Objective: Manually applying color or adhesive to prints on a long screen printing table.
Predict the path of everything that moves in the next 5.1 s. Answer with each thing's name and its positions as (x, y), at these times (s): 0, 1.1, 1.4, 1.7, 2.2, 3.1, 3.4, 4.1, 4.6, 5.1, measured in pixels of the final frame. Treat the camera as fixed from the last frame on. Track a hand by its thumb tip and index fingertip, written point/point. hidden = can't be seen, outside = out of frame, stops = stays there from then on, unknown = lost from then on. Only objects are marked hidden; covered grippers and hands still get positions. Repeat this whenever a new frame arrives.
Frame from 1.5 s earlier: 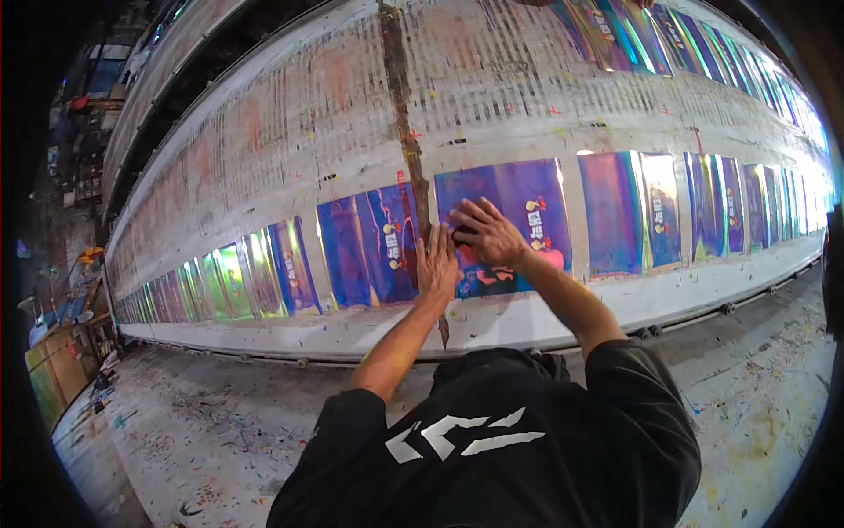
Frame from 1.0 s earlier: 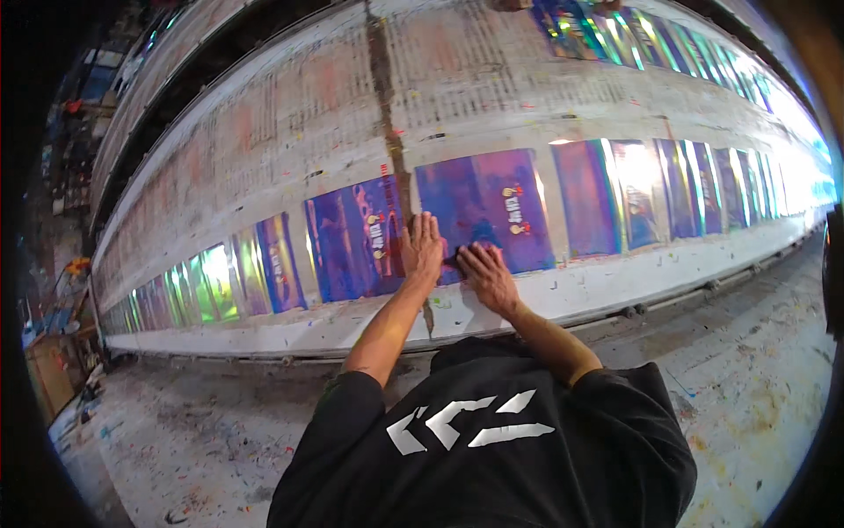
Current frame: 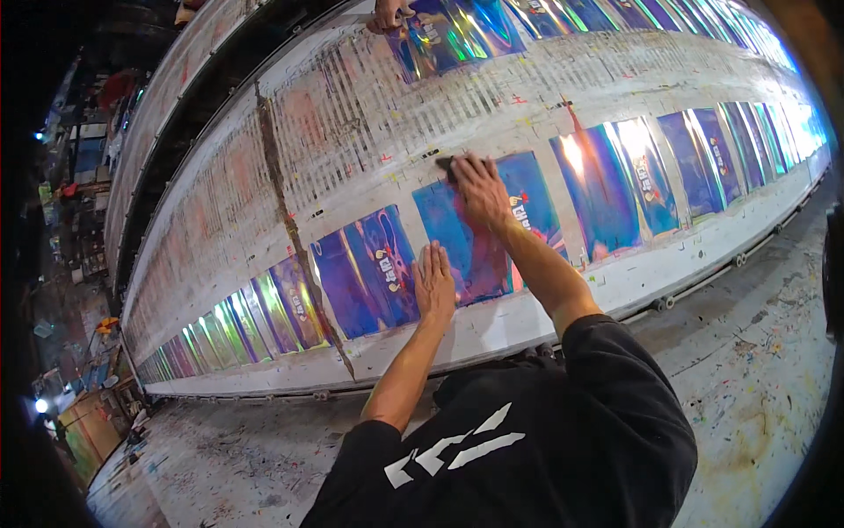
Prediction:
black wiping cloth: (452, 169) (639, 242) (639, 166) (606, 165) (562, 184) (727, 186) (702, 148) (667, 179) (720, 236) (746, 135)
left hand: (457, 297)/(439, 246) (534, 237)/(519, 223) (580, 226)/(561, 218) (596, 227)/(586, 223) (566, 251)/(556, 247) (657, 209)/(648, 192) (669, 196)/(653, 192) (675, 205)/(667, 198) (692, 192)/(690, 182) (730, 180)/(724, 171)
right hand: (461, 192)/(457, 167) (644, 241)/(635, 225) (638, 189)/(636, 166) (609, 198)/(607, 171) (580, 214)/(569, 189) (724, 195)/(720, 177) (701, 175)/(701, 153) (678, 210)/(669, 186) (732, 243)/(716, 231) (746, 156)/(747, 136)

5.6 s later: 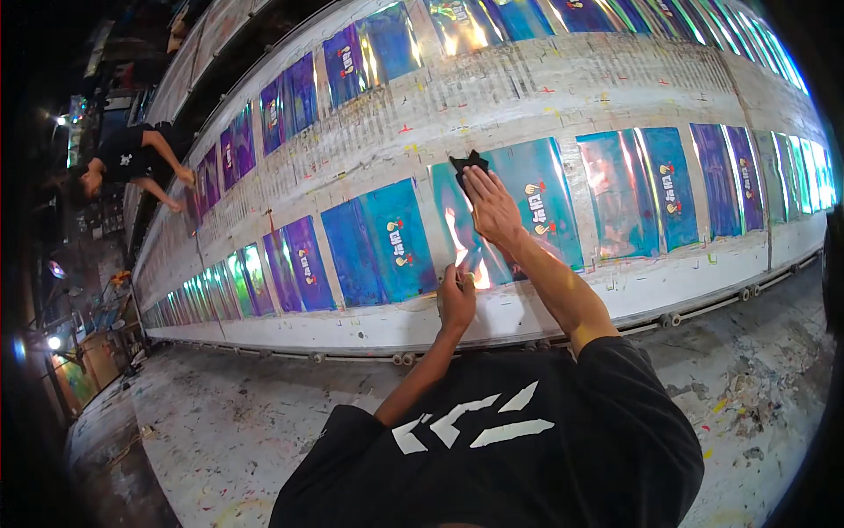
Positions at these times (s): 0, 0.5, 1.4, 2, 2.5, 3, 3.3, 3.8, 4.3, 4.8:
black wiping cloth: (470, 168) (470, 280) (649, 187) (590, 186) (628, 287) (736, 200) (725, 181) (701, 167) (717, 258) (785, 182)
left hand: (471, 275)/(466, 271) (443, 273)/(445, 274) (592, 231)/(576, 226) (580, 265)/(580, 265) (593, 240)/(592, 241) (689, 218)/(679, 211) (693, 221)/(682, 212) (702, 237)/(696, 235) (694, 221)/(694, 220) (753, 212)/(749, 205)
right hand: (480, 202)/(474, 174) (493, 307)/(471, 294) (633, 217)/(645, 190) (609, 223)/(592, 199) (650, 292)/(629, 279) (743, 202)/(755, 182) (719, 189)/(727, 164) (703, 179)/(700, 152) (723, 250)/(717, 242) (785, 195)/(788, 183)

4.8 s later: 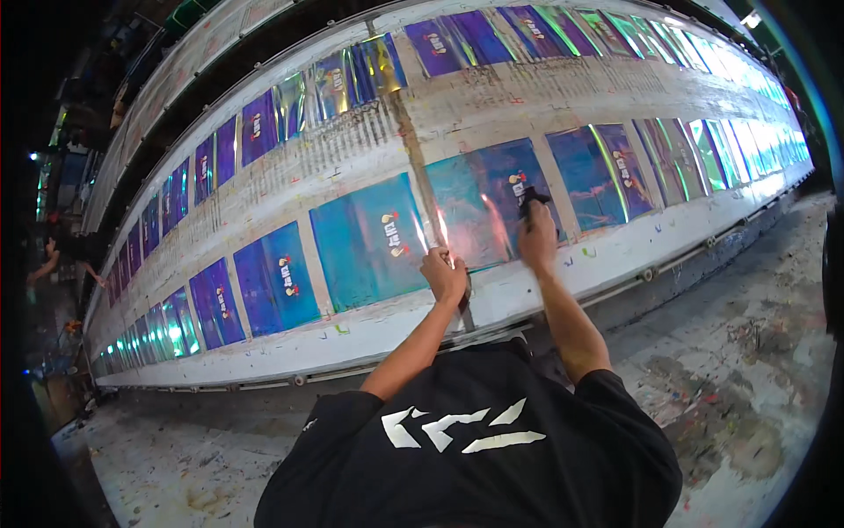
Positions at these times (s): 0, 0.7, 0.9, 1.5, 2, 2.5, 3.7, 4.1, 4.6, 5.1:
black wiping cloth: (531, 203) (452, 196) (444, 175) (484, 281) (636, 181) (570, 133) (695, 189) (668, 155) (641, 146) (660, 229)
left hand: (458, 262)/(447, 255) (458, 271)/(437, 270) (451, 281)/(432, 279) (457, 270)/(453, 268) (566, 226)/(553, 216) (581, 227)/(576, 227) (645, 207)/(641, 192) (649, 213)/(646, 186) (648, 206)/(645, 186) (642, 184)/(632, 172)
right hand: (533, 220)/(540, 202) (449, 221)/(431, 203) (457, 203)/(440, 191) (511, 285)/(482, 275) (631, 200)/(632, 180) (563, 155)/(563, 131) (705, 189)/(694, 171) (668, 175)/(670, 154) (652, 168)/(646, 150) (674, 235)/(663, 233)

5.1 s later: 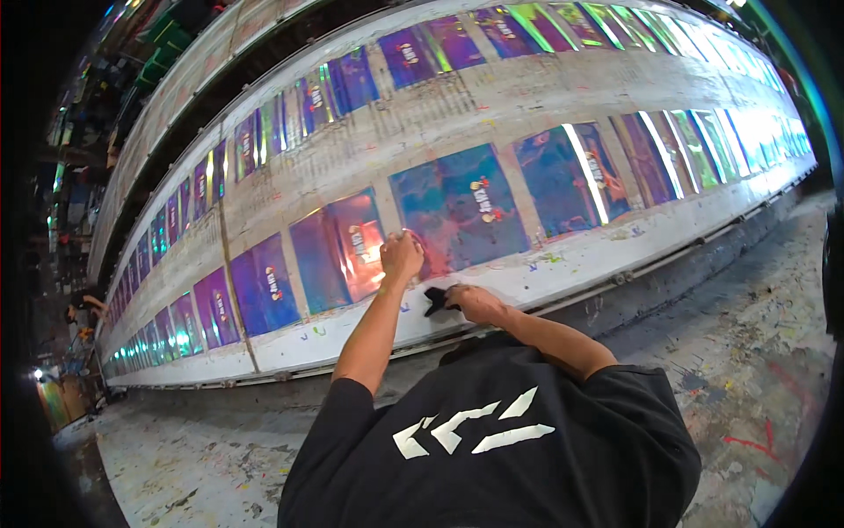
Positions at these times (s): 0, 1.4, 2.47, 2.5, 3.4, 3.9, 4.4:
black wiping cloth: (439, 300) (525, 176) (672, 164) (670, 166) (618, 121) (660, 171) (700, 223)
left hand: (418, 248)/(407, 234) (519, 197)/(499, 200) (536, 221)/(533, 223) (537, 222)/(534, 224) (640, 211)/(634, 185) (635, 205)/(627, 182) (658, 193)/(649, 181)
right hand: (466, 305)/(447, 303) (539, 211)/(526, 194) (681, 170)/(679, 155) (676, 173)/(674, 157) (630, 145)/(623, 129) (667, 200)/(658, 187) (707, 221)/(698, 214)

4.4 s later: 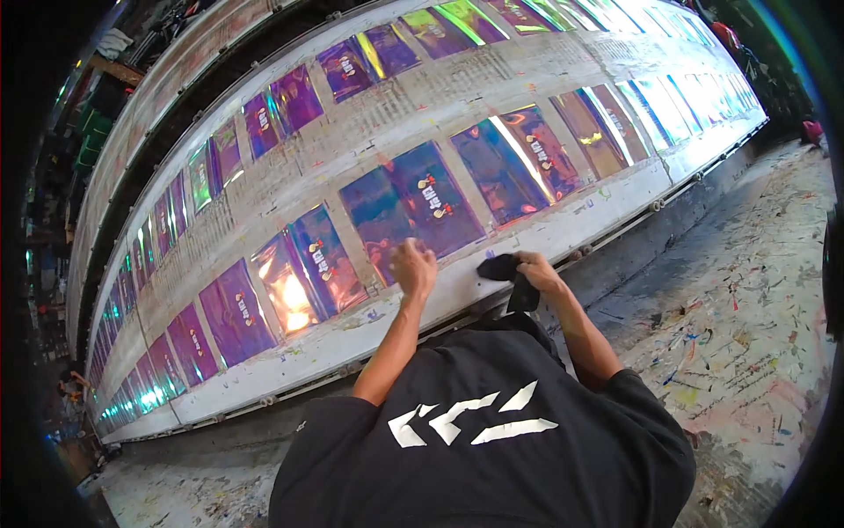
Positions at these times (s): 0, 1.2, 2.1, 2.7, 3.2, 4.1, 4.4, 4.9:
black wiping cloth: (505, 273) (475, 165) (616, 147) (566, 97) (614, 163) (627, 115) (608, 91) (607, 84)
left hand: (429, 254)/(415, 242) (479, 235)/(468, 203) (575, 174)/(569, 146) (573, 178)/(560, 159) (571, 184)/(557, 151) (629, 143)/(620, 126) (641, 160)/(623, 118) (648, 158)/(623, 117)
right hand: (517, 268)/(505, 260) (497, 186)/(486, 169) (614, 152)/(610, 138) (573, 115)/(568, 102) (627, 184)/(620, 166) (640, 132)/(630, 118) (626, 111)/(616, 102) (621, 102)/(611, 90)

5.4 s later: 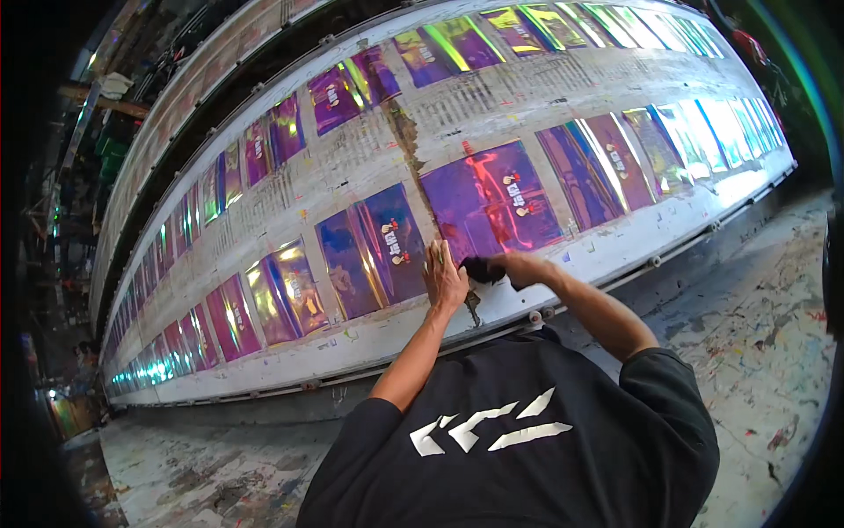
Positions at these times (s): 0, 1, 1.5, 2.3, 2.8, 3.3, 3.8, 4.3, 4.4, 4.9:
black wiping cloth: (480, 269) (572, 170) (545, 126) (573, 212) (671, 160) (627, 114) (632, 144) (657, 195) (669, 213) (700, 146)
left hand: (460, 270)/(439, 242) (585, 260)/(572, 235) (588, 258)/(571, 226) (570, 240)/(565, 228) (651, 205)/(645, 191) (662, 223)/(652, 192) (663, 227)/(651, 200) (643, 198)/(638, 194) (646, 189)/(641, 184) (701, 180)/(695, 163)
right hand: (508, 274)/(485, 266) (573, 204)/(559, 184) (539, 147)/(530, 120) (585, 227)/(572, 205) (683, 166)/(674, 152) (629, 134)/(622, 110) (637, 159)/(625, 136) (665, 211)/(652, 199) (677, 210)/(661, 198) (706, 151)/(705, 132)

